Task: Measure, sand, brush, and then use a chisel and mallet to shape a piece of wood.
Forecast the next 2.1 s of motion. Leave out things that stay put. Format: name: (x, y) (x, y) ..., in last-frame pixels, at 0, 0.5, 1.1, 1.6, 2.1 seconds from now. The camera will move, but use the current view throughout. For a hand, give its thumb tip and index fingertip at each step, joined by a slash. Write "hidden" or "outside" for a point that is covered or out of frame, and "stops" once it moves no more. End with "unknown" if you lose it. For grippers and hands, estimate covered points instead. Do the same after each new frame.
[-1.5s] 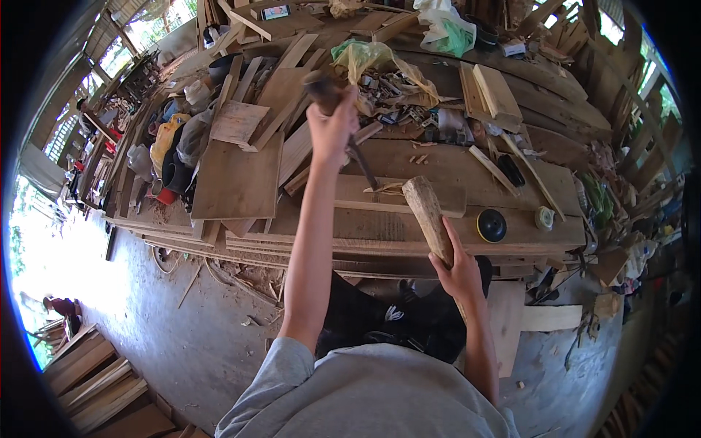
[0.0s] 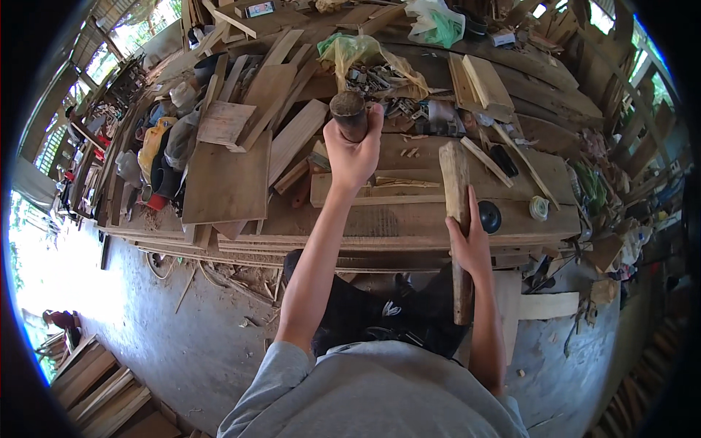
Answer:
wood-handled chisel: (352, 123) (353, 122) (369, 127) (359, 111) (376, 110)
long wooden club mallet: (459, 224) (426, 231) (418, 231) (427, 205) (486, 28)
thin wood splinter: (403, 182) (385, 191) (379, 197) stops
left hand: (376, 108)/(368, 127) (380, 107)/(372, 129) (391, 112)/(384, 134) (380, 99)/(374, 118) (394, 104)/(386, 119)
right hand: (448, 220)/(471, 185) (417, 235)/(435, 195) (409, 234)/(426, 195) (419, 210)/(435, 167) (471, 44)/outside

